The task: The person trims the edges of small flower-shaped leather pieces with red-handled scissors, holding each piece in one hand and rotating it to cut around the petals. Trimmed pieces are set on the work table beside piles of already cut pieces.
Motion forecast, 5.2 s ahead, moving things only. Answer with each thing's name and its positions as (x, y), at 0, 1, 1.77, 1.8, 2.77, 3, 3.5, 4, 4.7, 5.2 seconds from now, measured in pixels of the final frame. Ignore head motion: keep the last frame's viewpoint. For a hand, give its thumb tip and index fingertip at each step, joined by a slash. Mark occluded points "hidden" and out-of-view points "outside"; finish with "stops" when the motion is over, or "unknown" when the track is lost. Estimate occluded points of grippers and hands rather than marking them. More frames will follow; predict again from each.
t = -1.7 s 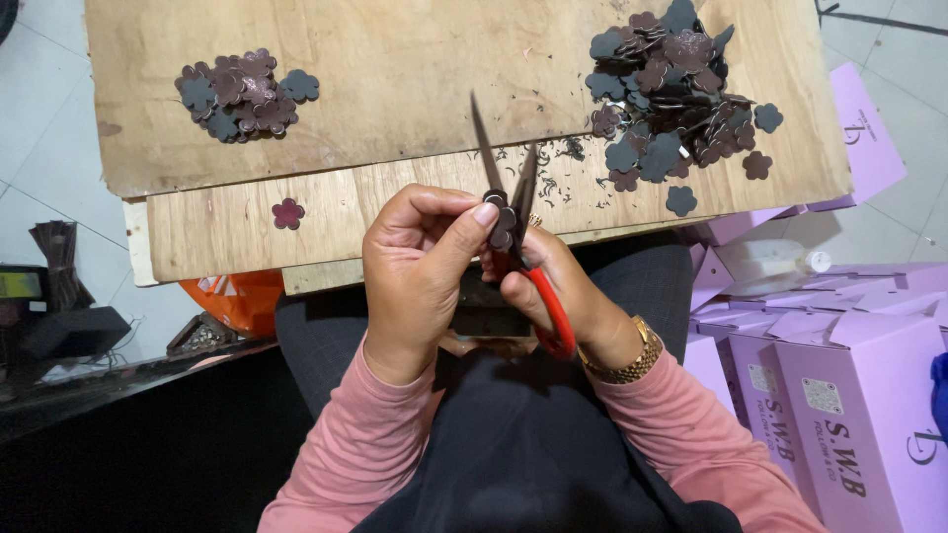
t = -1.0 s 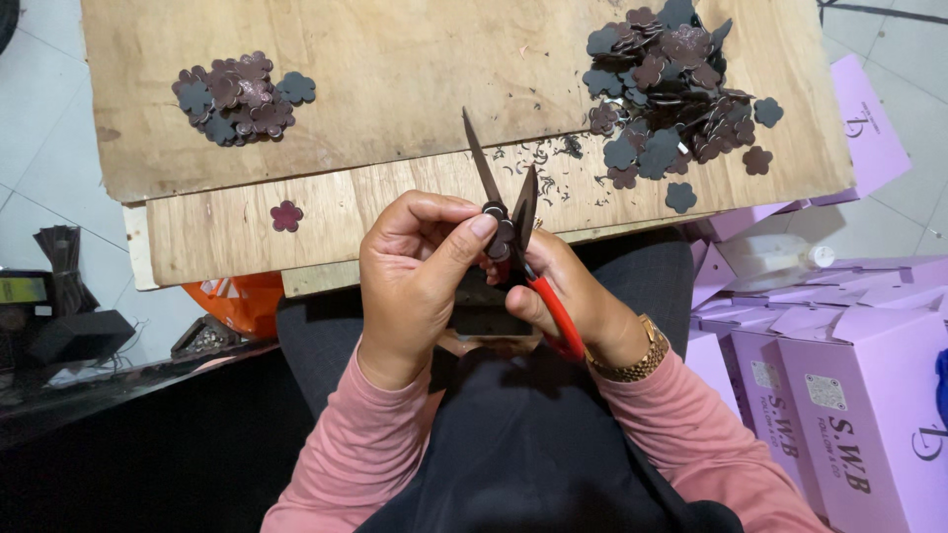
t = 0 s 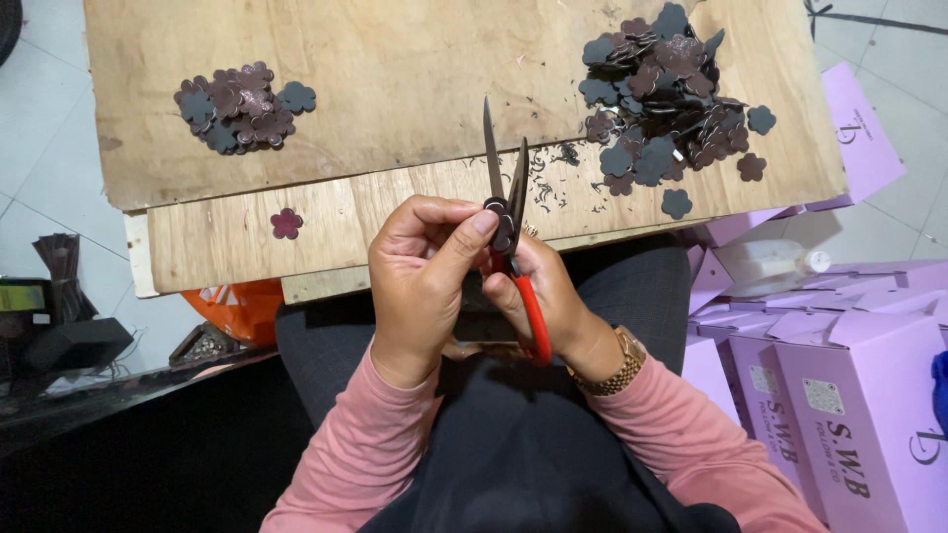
red-handled scissors: (505, 255) (502, 252) (502, 254) (501, 256) (496, 251) (498, 248) (551, 223) (594, 207) (529, 241) (515, 251)
dark brown leather flower piece: (498, 224) (480, 227) (466, 227) (465, 229) (465, 225) (466, 225) (464, 227) (492, 223) (465, 210) (466, 206)
left hand: (485, 220)/(474, 218) (467, 220)/(459, 210) (458, 221)/(440, 183) (457, 221)/(438, 183) (458, 215)/(428, 190) (454, 215)/(427, 188) (478, 240)/(444, 162) (496, 241)/(483, 190) (456, 212)/(469, 203) (449, 210)/(455, 190)
right hand: (492, 289)/(467, 244) (495, 297)/(498, 282) (499, 296)/(480, 274) (497, 299)/(479, 275) (483, 291)/(488, 281) (482, 281)/(487, 280) (506, 255)/(506, 241) (522, 239)/(529, 220) (493, 279)/(490, 243) (488, 299)/(477, 250)

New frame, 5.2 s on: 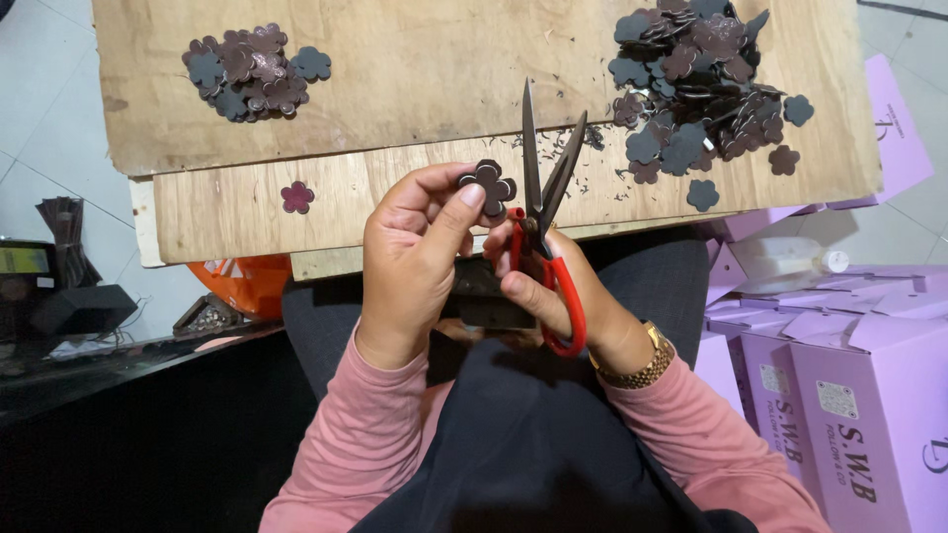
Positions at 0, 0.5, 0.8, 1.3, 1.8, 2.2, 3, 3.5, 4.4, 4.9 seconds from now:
red-handled scissors: (535, 237) (532, 235) (521, 243) (519, 243) (521, 253) (525, 258) (582, 215) (531, 237) (513, 267) (522, 256)
dark brown leather flower piece: (487, 187) (471, 163) (477, 168) (476, 184) (497, 213) (508, 224) (506, 210) (488, 199) (490, 221) (502, 203)
left hand: (470, 190)/(476, 169) (452, 185)/(448, 147) (462, 195)/(443, 157) (478, 192)/(459, 161) (489, 210)/(489, 195) (501, 220)/(498, 210) (507, 227)/(496, 198) (486, 210)/(482, 159) (476, 229)/(448, 165) (497, 222)/(494, 211)
right hand: (505, 285)/(495, 234) (500, 286)/(489, 235) (487, 293)/(480, 240) (488, 293)/(481, 235) (491, 302)/(481, 250) (493, 292)/(482, 248) (536, 249)/(523, 227) (493, 282)/(495, 244) (490, 313)/(491, 281) (503, 285)/(496, 271)

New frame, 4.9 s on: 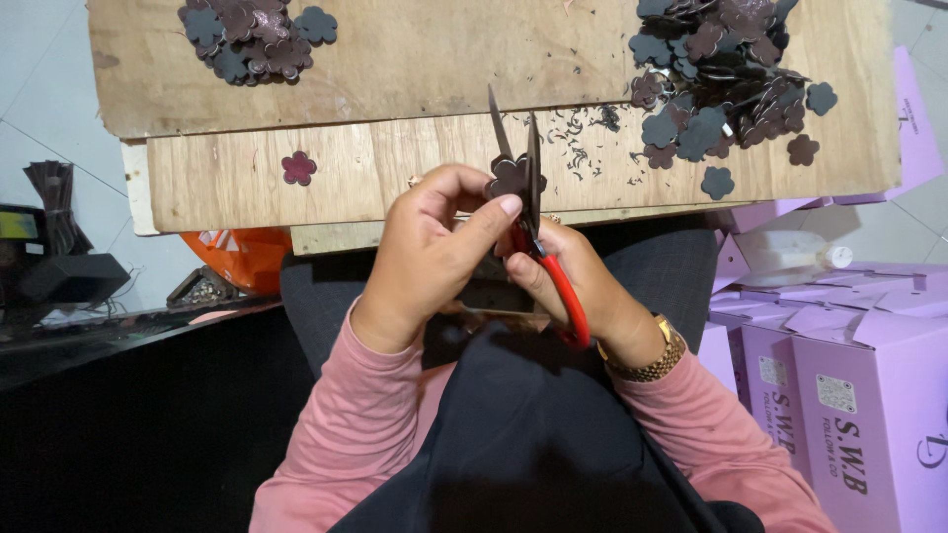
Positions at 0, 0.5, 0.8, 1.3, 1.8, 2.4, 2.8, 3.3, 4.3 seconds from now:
red-handled scissors: (530, 237) (520, 245) (522, 244) (521, 243) (637, 182) (576, 199) (535, 241) stops
dark brown leather flower piece: (514, 181) (496, 184) (502, 186) (501, 185) (529, 193) (512, 192) (511, 206) (516, 215) (507, 214)
left hand: (508, 200)/(505, 189) (488, 202)/(492, 209) (490, 206)/(492, 210) (489, 205)/(494, 210) (515, 216)/(513, 212) (500, 195)/(506, 178) (501, 199)/(507, 191) (509, 210)/(511, 204) (504, 206)/(507, 197)
right hand: (510, 266)/(502, 252) (520, 288)/(493, 262) (514, 287)/(498, 267) (516, 276)/(501, 267) (562, 215)/(560, 192) (524, 242)/(531, 205) (507, 287)/(498, 246) (508, 283)/(500, 246) (515, 273)/(515, 261)

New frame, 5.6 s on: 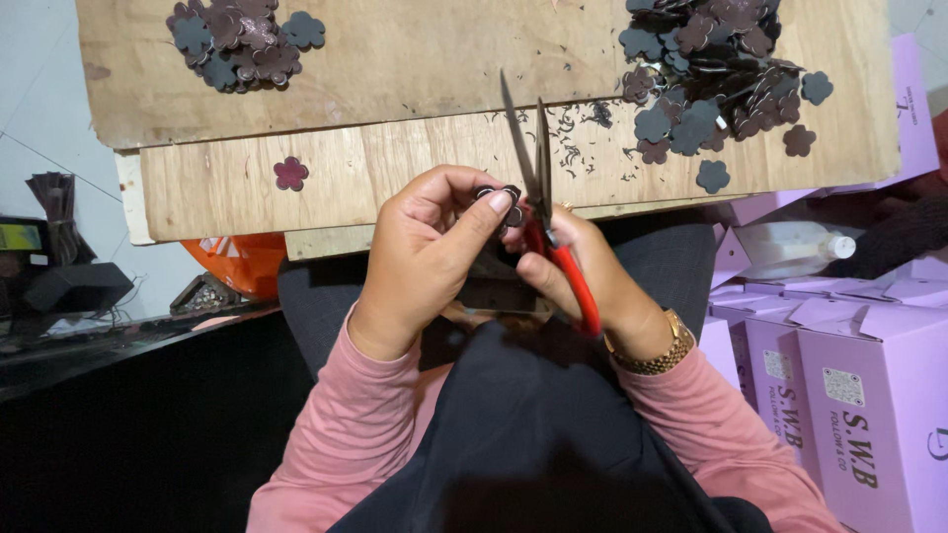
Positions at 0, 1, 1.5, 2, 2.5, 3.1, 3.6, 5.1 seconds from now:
red-handled scissors: (541, 219) (527, 240) (539, 210) (614, 186) (630, 187) (629, 191) (577, 208) (535, 246)
dark brown leather flower piece: (501, 204) (498, 208) (498, 202) (520, 202) (532, 205) (537, 209) (501, 182) (514, 188)
left hand: (499, 201)/(504, 195) (495, 202)/(497, 198) (495, 202)/(506, 186) (505, 212)/(512, 159) (519, 217)/(508, 164) (525, 218)/(529, 190) (494, 193)/(487, 169) (506, 208)/(473, 178)
right hand: (526, 265)/(511, 229) (519, 277)/(510, 263) (525, 255)/(509, 238) (543, 223)/(550, 210) (556, 222)/(568, 205) (551, 226)/(565, 204) (532, 254)/(532, 217) (499, 292)/(492, 221)

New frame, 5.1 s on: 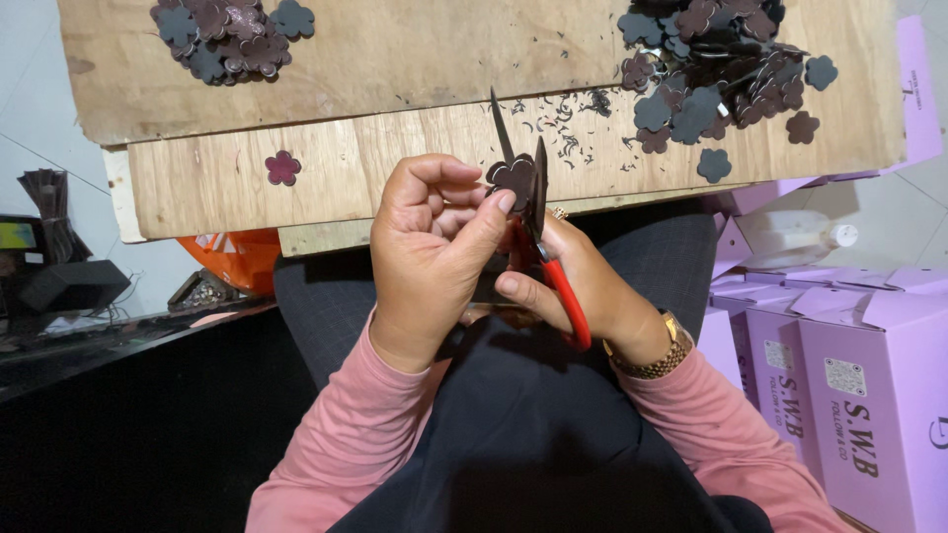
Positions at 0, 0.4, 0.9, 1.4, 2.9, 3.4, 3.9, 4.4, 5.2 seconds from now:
red-handled scissors: (535, 240) (533, 237) (528, 236) (519, 253) (521, 247) (559, 209) (591, 165) (635, 145) (602, 189)
dark brown leather flower piece: (512, 181) (511, 181) (506, 161) (489, 188) (500, 193) (477, 155) (500, 187) (503, 182) (499, 191)
left hand: (504, 202)/(471, 170) (499, 200)/(466, 171) (500, 189)/(504, 181) (475, 212)/(472, 213) (483, 213)/(485, 211) (467, 185)/(468, 174) (488, 196)/(483, 177) (489, 194)/(489, 181) (505, 192)/(507, 188)
right hand: (498, 288)/(490, 215) (512, 271)/(499, 237) (520, 279)/(501, 256) (517, 308)/(499, 284) (530, 299)/(509, 273) (517, 258)/(511, 229) (513, 206)/(536, 177) (541, 202)/(559, 177) (524, 209)/(556, 191)

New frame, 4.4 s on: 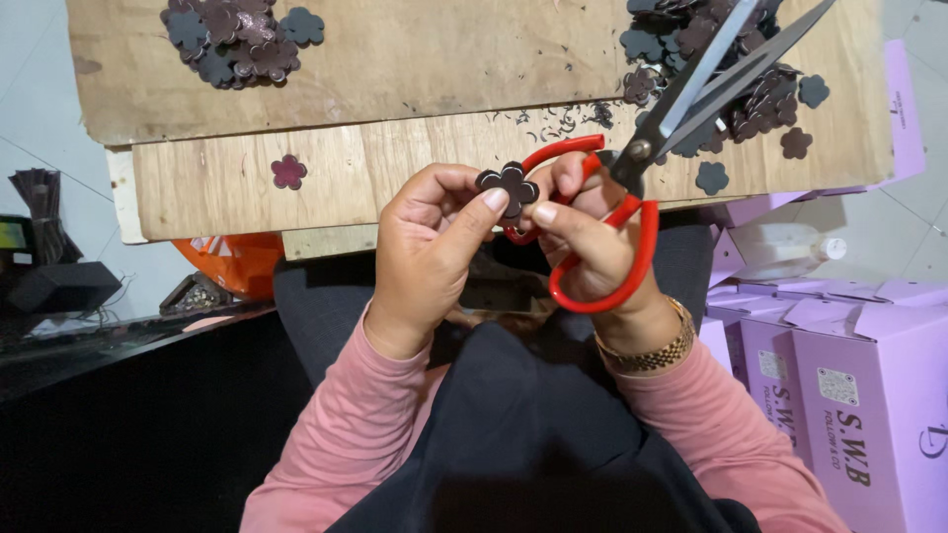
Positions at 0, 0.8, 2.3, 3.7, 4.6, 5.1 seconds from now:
red-handled scissors: (637, 155) (604, 198) (532, 249) (625, 195) (672, 196) (640, 198)
dark brown leather flower piece: (508, 190) (504, 197) (512, 190) (524, 202) (530, 211) (538, 211)
left hand: (495, 201)/(495, 188) (510, 199)/(512, 195) (505, 210)/(483, 157) (515, 218)/(499, 207) (520, 218)/(519, 206) (519, 219)/(524, 202)
right hand: (545, 209)/(563, 186) (528, 216)/(559, 199) (505, 296)/(502, 255) (549, 225)/(558, 205) (588, 217)/(600, 207) (557, 229)/(575, 205)

